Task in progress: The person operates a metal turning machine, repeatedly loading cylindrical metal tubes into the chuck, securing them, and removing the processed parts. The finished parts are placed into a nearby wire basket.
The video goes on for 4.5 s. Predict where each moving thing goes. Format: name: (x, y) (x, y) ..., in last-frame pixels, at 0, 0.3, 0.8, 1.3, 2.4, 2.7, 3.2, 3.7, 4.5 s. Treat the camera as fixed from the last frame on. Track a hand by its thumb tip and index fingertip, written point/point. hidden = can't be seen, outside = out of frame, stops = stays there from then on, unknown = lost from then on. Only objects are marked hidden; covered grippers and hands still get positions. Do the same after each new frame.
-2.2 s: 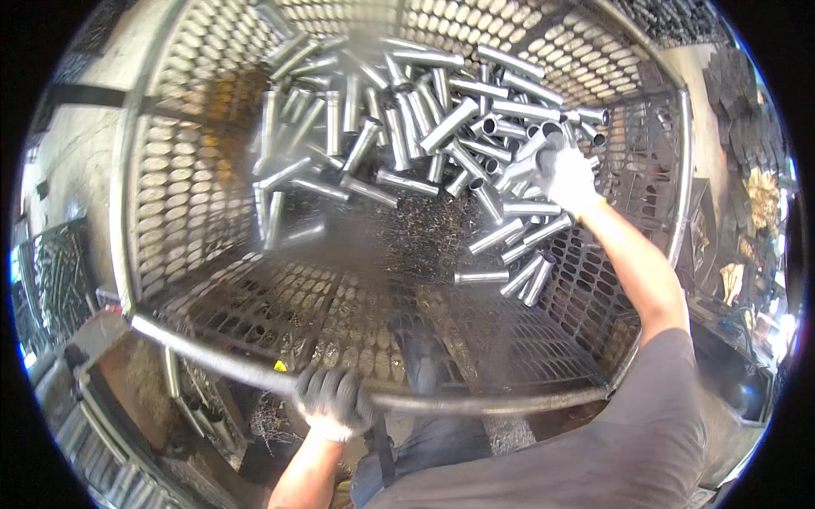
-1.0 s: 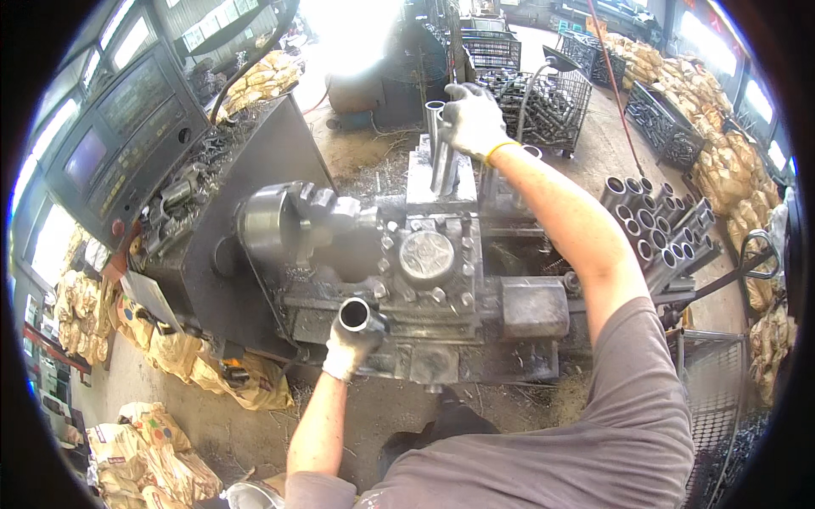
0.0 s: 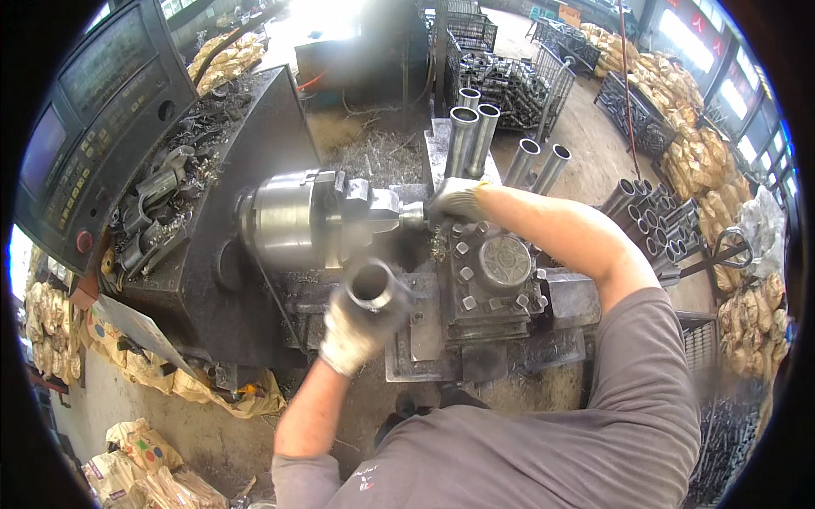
steel tube: (369, 290) (425, 328) (425, 328) (425, 328) (426, 313) (349, 340) (398, 353) (432, 194) (388, 205)
machined steel tube: (413, 214) (413, 214) (399, 206) (453, 182) (508, 359) stops
left hand: (406, 299)/(390, 278) (440, 342)/(425, 311) (311, 223)/(291, 185) (326, 222)/(296, 188) (436, 325)/(415, 289) (305, 324)/(328, 302) (337, 329)/(384, 313) (338, 333)/(337, 329) (229, 399)/(239, 407)
right hand: (434, 224)/(432, 223) (444, 184)/(441, 177) (415, 236)/(412, 224) (490, 200)/(494, 176) (485, 367)/(498, 345) (408, 386)/(412, 368) (378, 377)/(405, 353) (457, 204)/(443, 178) (408, 236)/(409, 218)

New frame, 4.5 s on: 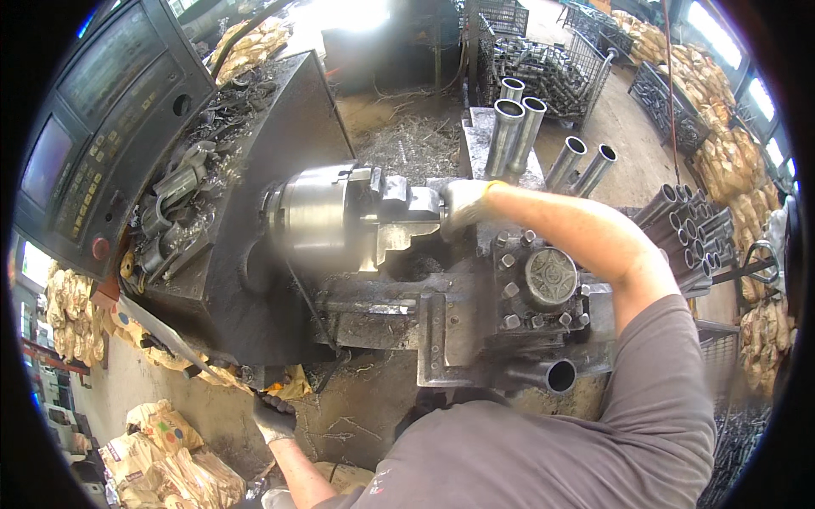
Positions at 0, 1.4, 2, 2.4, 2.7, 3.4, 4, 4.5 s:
steel tube: (430, 204) (438, 230) hidden hidden hidden hidden hidden hidden
machined steel tube: (541, 375) (539, 371) outside outside outside hidden hidden hidden
left hand: (255, 390)/(264, 399) (381, 465)/(378, 463) outside outside outside unknown
right hand: (450, 236)/(451, 215) (530, 377)/(536, 356) outside outside outside outside outside outside

